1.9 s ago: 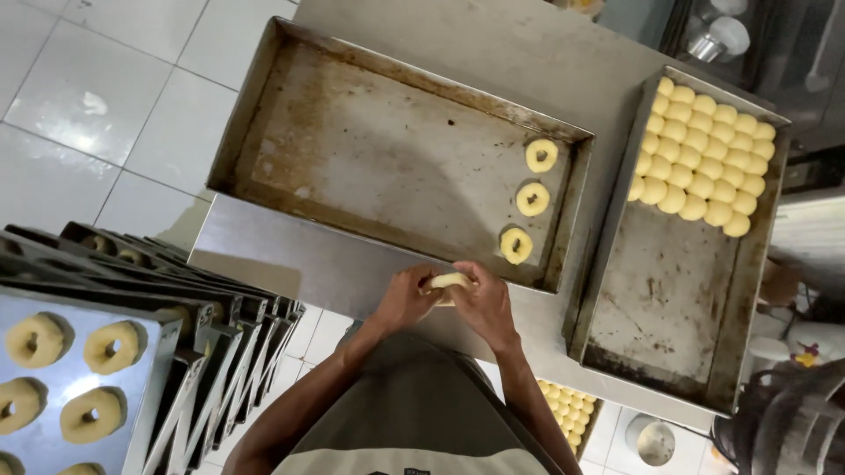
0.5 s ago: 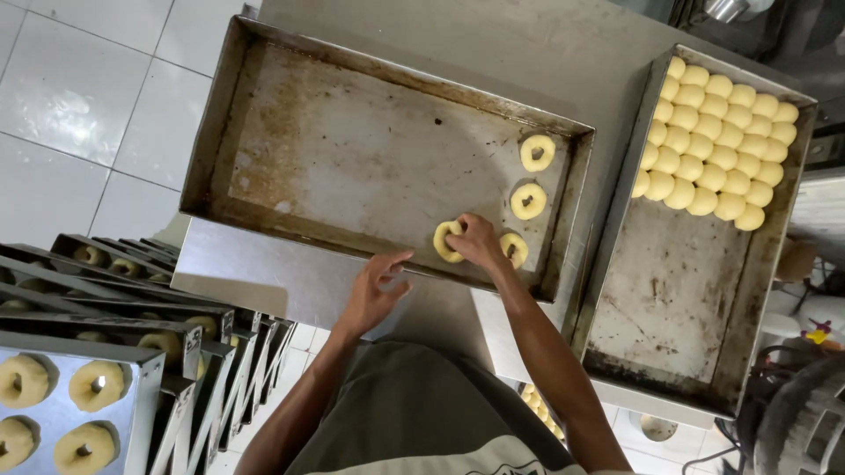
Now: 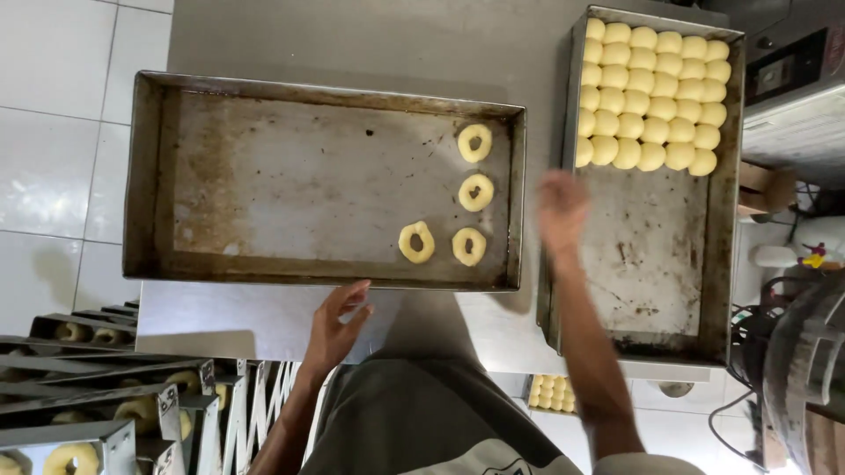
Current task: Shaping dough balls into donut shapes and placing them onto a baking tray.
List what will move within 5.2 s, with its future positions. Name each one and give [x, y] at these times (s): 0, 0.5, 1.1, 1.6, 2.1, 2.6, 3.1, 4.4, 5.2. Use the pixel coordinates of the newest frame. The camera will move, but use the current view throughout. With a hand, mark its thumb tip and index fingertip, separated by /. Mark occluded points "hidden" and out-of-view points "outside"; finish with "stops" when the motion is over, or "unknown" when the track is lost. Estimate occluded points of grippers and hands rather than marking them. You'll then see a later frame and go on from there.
yellow dough piece: [582, 152] [588, 147] [497, 292] [420, 310] [405, 310] [417, 306] [410, 315] [407, 312] [416, 317]
left hand: [370, 309]/[368, 282] [364, 314]/[360, 289] [437, 323]/[438, 285] [423, 326]/[421, 283] [406, 325]/[401, 299] [401, 316]/[401, 301] [403, 324]/[408, 306] [402, 326]/[396, 301] [407, 332]/[409, 314]
right hand: [539, 187]/[544, 175] [586, 136]/[591, 129] [505, 300]/[513, 284] [421, 322]/[428, 292] [414, 323]/[421, 279] [432, 314]/[437, 283] [415, 326]/[416, 295] [404, 333]/[404, 289] [411, 324]/[411, 291]

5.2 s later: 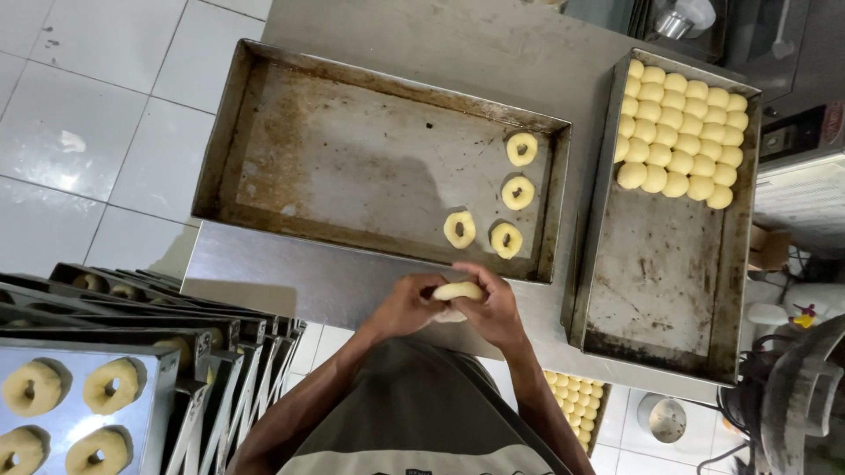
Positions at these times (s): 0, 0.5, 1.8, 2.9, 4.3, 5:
yellow dough piece: [456, 296] [446, 282] [468, 182] stops
yellow dough piece: [631, 175] [631, 175] [631, 175] [490, 278] [457, 283] [458, 280]
left hand: [448, 305]/[451, 290] [437, 280]/[438, 254] [425, 274]/[421, 248] [483, 290]/[484, 254] [453, 293]/[455, 257] [451, 297]/[456, 276]
right hand: [453, 298]/[456, 269] [456, 281]/[454, 259] [626, 187]/[641, 180] [486, 283]/[497, 264] [459, 288]/[478, 236] [461, 290]/[458, 252]

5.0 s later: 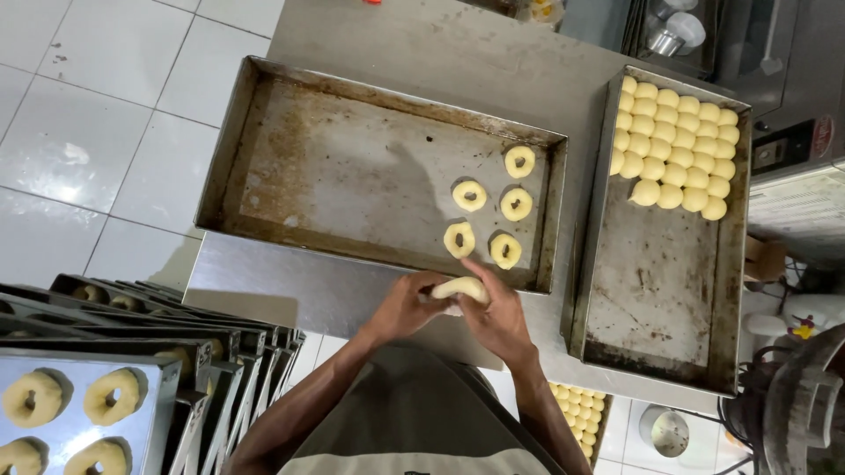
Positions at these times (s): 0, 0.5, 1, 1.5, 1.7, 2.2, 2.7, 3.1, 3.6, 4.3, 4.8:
yellow dough piece: [459, 292] [456, 296] [448, 297] [443, 275] [443, 279] [445, 286] [443, 291] [437, 295] [446, 277] [476, 170] [461, 140]
left hand: [453, 308]/[458, 288] [450, 307]/[453, 267] [448, 305]/[431, 240] [448, 284]/[443, 256] [441, 284]/[443, 266] [442, 293]/[438, 266] [441, 296]/[437, 272] [437, 295]/[439, 284] [439, 281]/[444, 265] [415, 264]/[408, 228] [395, 276]/[387, 255]
right hand: [463, 301]/[459, 264] [455, 305]/[456, 276] [446, 303]/[448, 273] [450, 286]/[442, 271] [452, 286]/[449, 264] [444, 296]/[441, 280] [444, 293]/[440, 272] [445, 290]/[442, 268] [445, 281]/[457, 234] [474, 180]/[477, 165] [460, 139]/[465, 128]

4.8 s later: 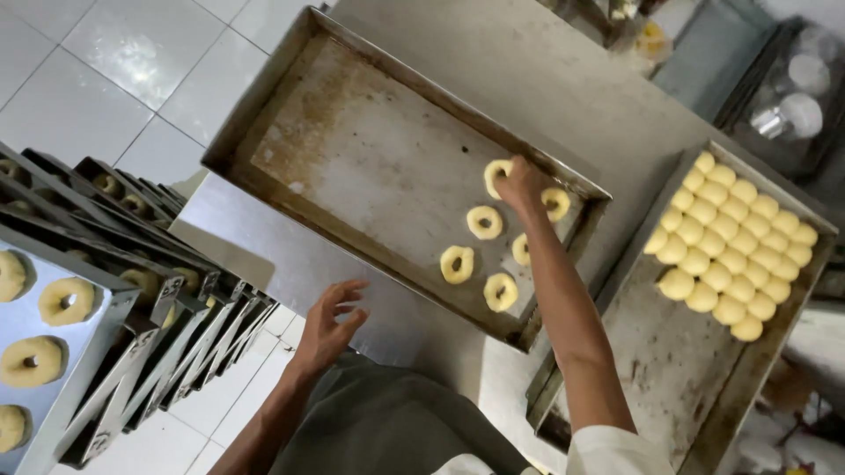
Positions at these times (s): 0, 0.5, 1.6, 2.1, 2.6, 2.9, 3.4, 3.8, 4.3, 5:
yellow dough piece: [500, 178] [509, 196] stops
yellow dough piece: [676, 284] [676, 284] [512, 380] [436, 342] [423, 342] [424, 340] [421, 347] [410, 343] [398, 338] [396, 330]
left hand: [367, 310]/[369, 284] [381, 323]/[353, 268] [452, 371]/[465, 329] [427, 359]/[433, 309] [411, 338]/[415, 281] [412, 349]/[429, 319] [408, 355]/[419, 337] [395, 347]/[407, 325] [382, 348]/[396, 325] [385, 335]/[394, 318]
right hand: [498, 178]/[508, 167] [621, 271]/[632, 254] [513, 389]/[536, 358] [433, 355]/[453, 334] [438, 360]/[454, 331] [429, 347]/[431, 330] [416, 352]/[421, 320] [416, 347]/[420, 321] [397, 345]/[411, 314] [394, 338]/[399, 324]

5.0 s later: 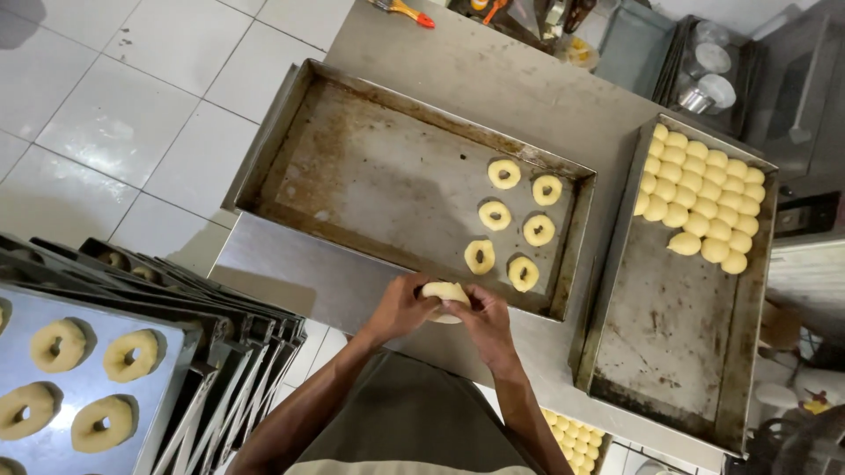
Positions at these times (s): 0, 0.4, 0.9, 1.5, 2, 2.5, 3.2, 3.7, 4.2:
yellow dough piece: [446, 297] [450, 303] [456, 309] [440, 301] [426, 250] stops
yellow dough piece: [684, 243] [684, 243] [684, 243] [684, 243] [684, 243] [684, 243] [691, 243] [626, 247] [506, 293]
left hand: [438, 302]/[441, 287] [441, 309]/[447, 287] [450, 317]/[451, 309] [432, 303]/[439, 293] [396, 292]/[397, 264] [415, 255]/[415, 235] [446, 272]/[446, 242] [472, 308]/[467, 282] [505, 298]/[504, 273]
right hand: [446, 304]/[446, 293] [450, 311]/[457, 282] [457, 312]/[454, 283] [450, 298]/[447, 289] [428, 243]/[427, 240] [456, 260]/[470, 230] [675, 243]/[701, 238] [624, 253]/[629, 249] [497, 308]/[515, 280]

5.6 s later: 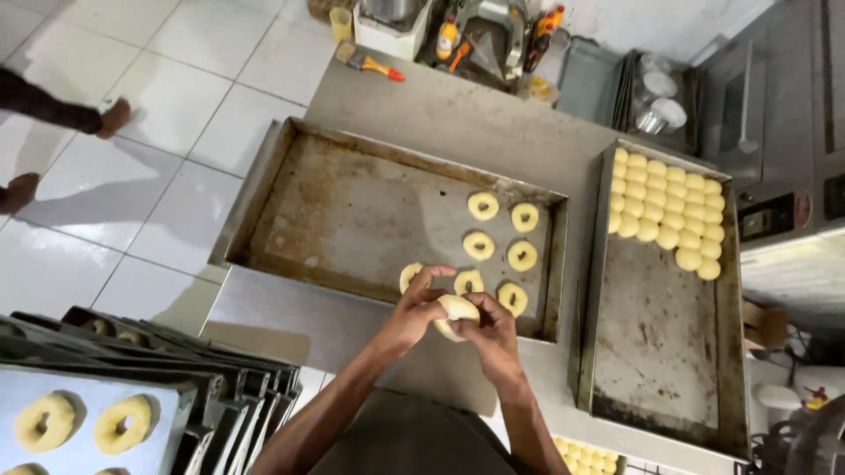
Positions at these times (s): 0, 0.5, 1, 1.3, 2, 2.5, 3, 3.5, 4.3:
yellow dough piece: [457, 314] [456, 318] [453, 325] [454, 329] [457, 311] [455, 316] [435, 316] [419, 241] [431, 226]
left hand: [446, 313]/[452, 273] [456, 332]/[456, 300] [450, 343]/[453, 327] [455, 341]/[454, 316] [447, 326]/[444, 311] [460, 331]/[459, 304] [432, 322]/[436, 295] [385, 312]/[375, 274] [409, 308]/[398, 274]
right hand: [465, 324]/[465, 299] [459, 330]/[453, 291] [455, 338]/[454, 295] [452, 337]/[447, 322] [461, 327]/[449, 316] [458, 330]/[470, 288] [444, 319]/[441, 306] [420, 239]/[423, 234] [615, 250]/[625, 245]

